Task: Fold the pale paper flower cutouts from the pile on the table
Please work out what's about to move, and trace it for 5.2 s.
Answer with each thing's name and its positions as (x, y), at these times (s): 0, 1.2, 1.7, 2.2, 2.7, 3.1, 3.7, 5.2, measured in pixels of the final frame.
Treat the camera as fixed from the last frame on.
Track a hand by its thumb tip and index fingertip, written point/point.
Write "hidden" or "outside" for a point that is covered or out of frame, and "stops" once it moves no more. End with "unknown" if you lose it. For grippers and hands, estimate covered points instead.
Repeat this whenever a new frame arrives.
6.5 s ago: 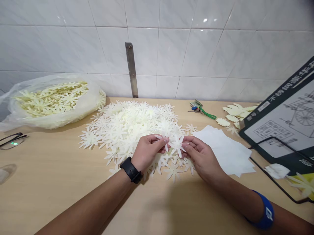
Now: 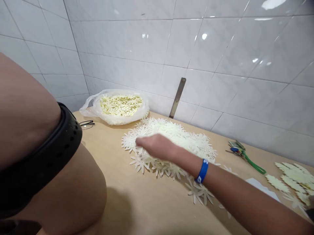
pale yellow stack of paper flower cutouts: hidden hidden hidden (274, 94) (229, 193) (224, 195) (227, 200) (227, 195)
small bunch of white paper flower cutouts: hidden (202, 168) (204, 119) hidden hidden hidden hidden hidden
right hand: (144, 145)/(139, 146) (203, 170)/(197, 165) (203, 124)/(196, 120) (223, 164)/(207, 168) (226, 196)/(221, 216) (223, 199)/(223, 220) (222, 196)/(222, 220) (222, 200)/(214, 211)

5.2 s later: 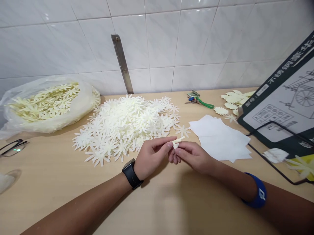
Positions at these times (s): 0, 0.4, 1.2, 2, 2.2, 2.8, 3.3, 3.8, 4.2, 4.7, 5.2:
pale yellow stack of paper flower cutouts: (177, 142) (176, 144) (173, 140) (175, 139) (173, 142) (176, 142) (176, 141) (175, 144) (170, 144) (175, 135) (172, 137)
white paper flower cutout: hidden hidden hidden hidden hidden hidden hidden hidden (160, 136) (154, 130) (120, 99)
left hand: (175, 143)/(181, 140) (178, 145)/(181, 148) (154, 126)/(150, 120) (172, 146)/(176, 136) (172, 145)/(173, 138) (175, 153)/(178, 142) (170, 150)/(176, 149) (171, 147)/(174, 152) (159, 130)/(155, 134) (155, 129)/(153, 126) (125, 112)/(121, 104)
right hand: (173, 149)/(172, 160) (172, 153)/(173, 164) (175, 146)/(174, 157) (170, 150)/(175, 160) (170, 154)/(173, 160) (175, 145)/(176, 160) (175, 144)/(172, 158) (173, 150)/(173, 160) (170, 150)/(172, 158) (174, 140)/(174, 150) (173, 143)/(173, 153)

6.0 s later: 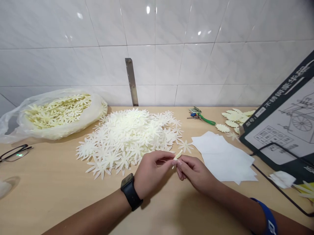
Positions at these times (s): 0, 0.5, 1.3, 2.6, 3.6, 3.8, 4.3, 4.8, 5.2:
pale yellow stack of paper flower cutouts: (177, 157) (174, 162) (175, 155) (174, 162) (165, 175) stops
white paper flower cutout: hidden hidden hidden hidden (155, 147) (163, 155) (166, 156) (163, 158) (162, 152)
white paper flower cutout: hidden hidden hidden hidden hidden hidden (177, 155) (176, 165) (175, 157)
left hand: (177, 161)/(178, 161) (175, 158)/(174, 165) (176, 162)/(175, 149) (172, 158)/(173, 164) (162, 144)/(163, 145) (172, 154)/(170, 157) (174, 157)/(172, 163) (174, 159)/(166, 163) (168, 151)/(166, 157)
right hand: (176, 159)/(182, 175) (175, 163)/(178, 177) (177, 159)/(179, 171) (176, 163)/(178, 176) (183, 167)/(168, 166) (180, 163)/(174, 162) (180, 155)/(181, 163) (178, 163)/(178, 171) (179, 158)/(181, 165)

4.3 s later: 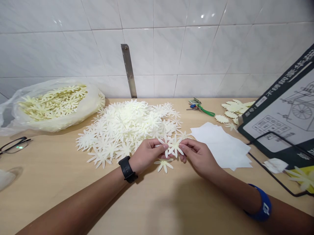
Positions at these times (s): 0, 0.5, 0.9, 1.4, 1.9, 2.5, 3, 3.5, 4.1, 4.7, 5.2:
white paper flower cutout: (165, 145) (162, 147) (161, 141) (161, 143) (159, 141) hidden hidden hidden hidden hidden hidden
white paper flower cutout: (176, 145) (175, 153) (174, 146) (183, 138) (177, 143) (174, 145) (176, 150) (173, 143) (172, 151) (173, 149) (175, 143)
left hand: (173, 146)/(171, 152) (173, 148)/(165, 152) (167, 140)/(165, 146) (166, 141)/(161, 147) (166, 139)/(163, 143) (170, 140)/(169, 132) (176, 150)/(173, 141) (169, 140)/(167, 148) (175, 150)/(167, 150) (172, 145)/(166, 150) (165, 137)/(162, 139)
right hand: (179, 144)/(180, 152) (177, 151)/(177, 159) (178, 147)/(179, 154) (186, 137)/(185, 143) (180, 142)/(180, 148) (178, 145)/(181, 153) (176, 150)/(181, 156) (181, 144)/(179, 149) (173, 150)/(174, 151) (176, 148)/(177, 151) (184, 137)/(183, 136)

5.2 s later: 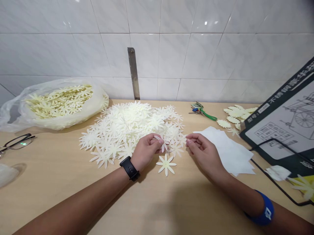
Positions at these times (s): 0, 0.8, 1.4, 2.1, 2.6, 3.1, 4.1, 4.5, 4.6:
pale yellow stack of paper flower cutouts: (166, 164) (169, 165) (181, 150) (175, 156) (178, 144) (180, 142) (178, 145) (180, 142) (178, 142)
left hand: (168, 140)/(165, 141) (171, 162)/(169, 161) (175, 158)/(183, 154) (177, 154)/(177, 156) (163, 142)/(162, 137) (161, 142)/(165, 136) (162, 138)/(162, 145) (165, 137)/(164, 137) (168, 141)/(165, 139)
right hand: (187, 140)/(186, 139) (180, 152)/(180, 156) (178, 156)/(176, 162) (177, 158)/(175, 164) (180, 151)/(179, 156) (181, 149)/(179, 152) (181, 151)/(178, 157) (181, 149)/(179, 153) (179, 149)/(178, 154)

